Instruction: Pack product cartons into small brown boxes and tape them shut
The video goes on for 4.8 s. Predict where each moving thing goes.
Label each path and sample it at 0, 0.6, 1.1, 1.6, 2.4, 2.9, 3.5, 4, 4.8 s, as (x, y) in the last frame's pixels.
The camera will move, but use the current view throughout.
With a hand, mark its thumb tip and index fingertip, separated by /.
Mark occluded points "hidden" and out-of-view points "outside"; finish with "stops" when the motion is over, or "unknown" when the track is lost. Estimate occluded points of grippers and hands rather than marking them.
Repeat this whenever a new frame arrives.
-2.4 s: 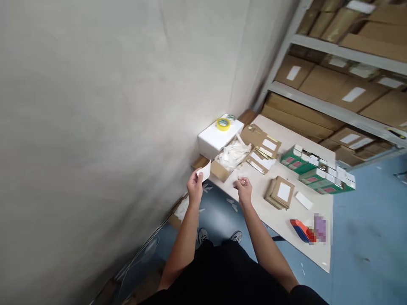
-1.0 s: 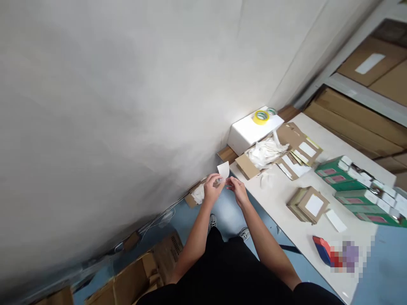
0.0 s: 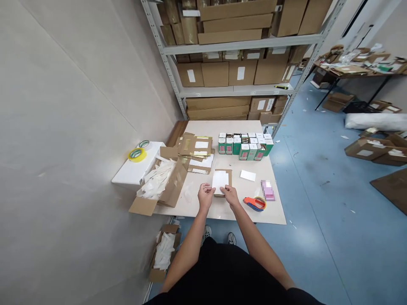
white adhesive label: (219, 180) (222, 179) (223, 179) (223, 180) (215, 176) (209, 173) (190, 201) outside hidden
small brown cardboard box: (223, 182) (223, 181) (224, 183) (226, 185) (218, 180) (213, 178) (194, 198) (166, 272) outside
left hand: (215, 188)/(209, 186) (219, 186)/(216, 183) (220, 184)/(217, 182) (220, 185)/(224, 181) unknown

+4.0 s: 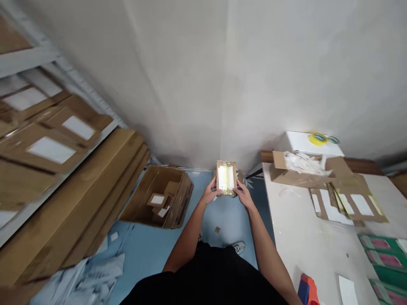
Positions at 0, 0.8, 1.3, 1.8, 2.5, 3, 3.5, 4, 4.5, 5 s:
white adhesive label: (226, 177) (133, 179) (143, 187) hidden hidden hidden hidden hidden hidden hidden
small brown cardboard box: (226, 178) (162, 180) (167, 188) (167, 188) hidden hidden hidden hidden hidden hidden
orange and blue tape dispenser: (308, 290) (308, 290) (308, 290) (308, 290) (308, 290) (308, 290) (306, 283) (334, 282) (357, 266) (348, 235)
left hand: (223, 191)/(217, 176) (131, 190)/(124, 186) (165, 178)/(162, 172) (246, 178)/(245, 171) (338, 217)/(340, 208) (357, 235)/(362, 235) (335, 244)/(336, 243) (360, 267)/(359, 265) (391, 271)/(378, 265) (404, 234)/(396, 236)
right hand: (235, 188)/(236, 180) (156, 175)/(160, 168) (185, 173)/(187, 169) (261, 186)/(262, 180) (360, 240)/(370, 239) (356, 277)/(369, 288) (303, 279)/(307, 281) (332, 283)/(329, 289) (358, 272)/(353, 269) (353, 239)/(343, 238)

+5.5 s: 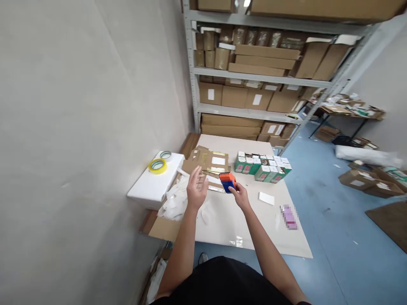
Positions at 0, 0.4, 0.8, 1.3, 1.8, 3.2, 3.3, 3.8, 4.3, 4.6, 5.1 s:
orange and blue tape dispenser: (228, 181) (178, 185) (155, 188) (155, 182) stops
green and white product carton: (262, 173) (262, 173) (262, 173) (262, 173) (262, 173) (258, 171) (258, 172) (251, 179) (239, 200) (238, 201) (235, 200)
left hand: (206, 179)/(201, 167) (145, 196)/(137, 187) (126, 215)/(119, 207) (154, 194)/(152, 186) (222, 177)/(222, 171) (261, 179)/(260, 170) (261, 179)/(261, 171) (254, 180)/(252, 174) (238, 198)/(234, 193) (235, 197)/(237, 191) (231, 202)/(234, 193)
right hand: (229, 187)/(229, 186) (178, 189)/(181, 189) (155, 192)/(158, 189) (168, 185)/(166, 178) (236, 187)/(236, 181) (265, 176)/(264, 169) (264, 174)/(263, 168) (258, 179)/(256, 176) (243, 198)/(244, 197) (242, 200)/(243, 206) (240, 203)/(243, 201)

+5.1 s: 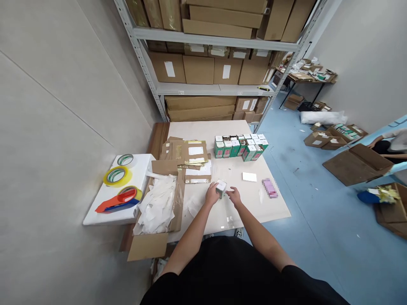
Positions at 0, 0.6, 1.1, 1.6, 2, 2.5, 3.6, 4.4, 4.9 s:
pink tumbler with steel rim: hidden hidden hidden hidden hidden hidden (225, 189) (223, 188) (233, 175)
left hand: (217, 193)/(219, 184) (223, 194)/(224, 185) (219, 182)/(217, 179) (223, 189)/(222, 185) (223, 187)/(222, 185) (224, 196)/(222, 183) (225, 197)/(223, 184) (224, 196)/(222, 184) (228, 199)/(222, 182)
right hand: (226, 191)/(229, 187) (226, 197)/(226, 188) (226, 201)/(228, 189) (226, 202)/(227, 190) (226, 202)/(227, 190) (223, 192)/(226, 190) (233, 188)/(230, 186) (223, 192)/(225, 188) (235, 172)/(236, 164)

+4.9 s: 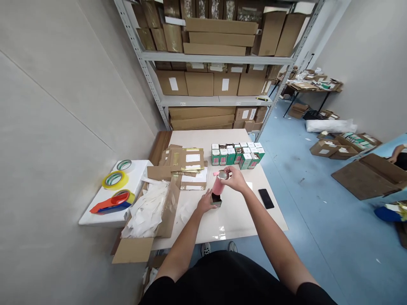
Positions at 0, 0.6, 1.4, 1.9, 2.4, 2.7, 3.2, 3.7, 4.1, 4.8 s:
pink tumbler with steel rim: (219, 183) (237, 181) (234, 186) (228, 180) (215, 176) (211, 174) (208, 173) (212, 177) (213, 176) (209, 172)
left hand: (218, 207)/(214, 190) (242, 183)/(234, 171) (238, 189)/(227, 180) (233, 180)/(223, 168) (220, 171)/(202, 145) (218, 168)/(198, 144) (212, 168)/(189, 146) (216, 172)/(198, 149) (219, 172)/(206, 152) (214, 168)/(199, 152)
right hand: (222, 180)/(223, 172) (245, 176)/(244, 168) (260, 204)/(259, 203) (232, 190)/(230, 179) (210, 186)/(218, 173) (210, 188)/(216, 166) (204, 188)/(215, 161) (209, 191)/(222, 164) (210, 189)/(224, 164) (207, 188)/(223, 162)

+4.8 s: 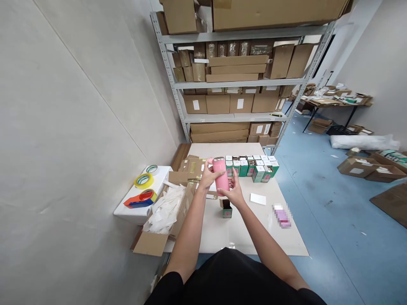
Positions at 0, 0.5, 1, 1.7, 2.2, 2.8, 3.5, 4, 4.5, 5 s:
pink tumbler with steel rim: (221, 175) (222, 177) (224, 184) (223, 186) (224, 195) (228, 203) hidden hidden hidden hidden
left hand: (225, 171)/(213, 158) (225, 172)/(212, 157) (226, 177)/(219, 163) (224, 184)/(221, 173) (224, 195)/(221, 184) (230, 207)/(229, 198) (223, 205)/(222, 204) (226, 206)/(225, 196) (222, 210)/(225, 203) (224, 211)/(226, 205)
right hand: (218, 189)/(233, 168) (219, 190)/(234, 170) (221, 195)/(234, 174) (230, 200)/(236, 190) (233, 200)/(232, 210) (233, 201)/(232, 210) (229, 208)/(229, 205) stops

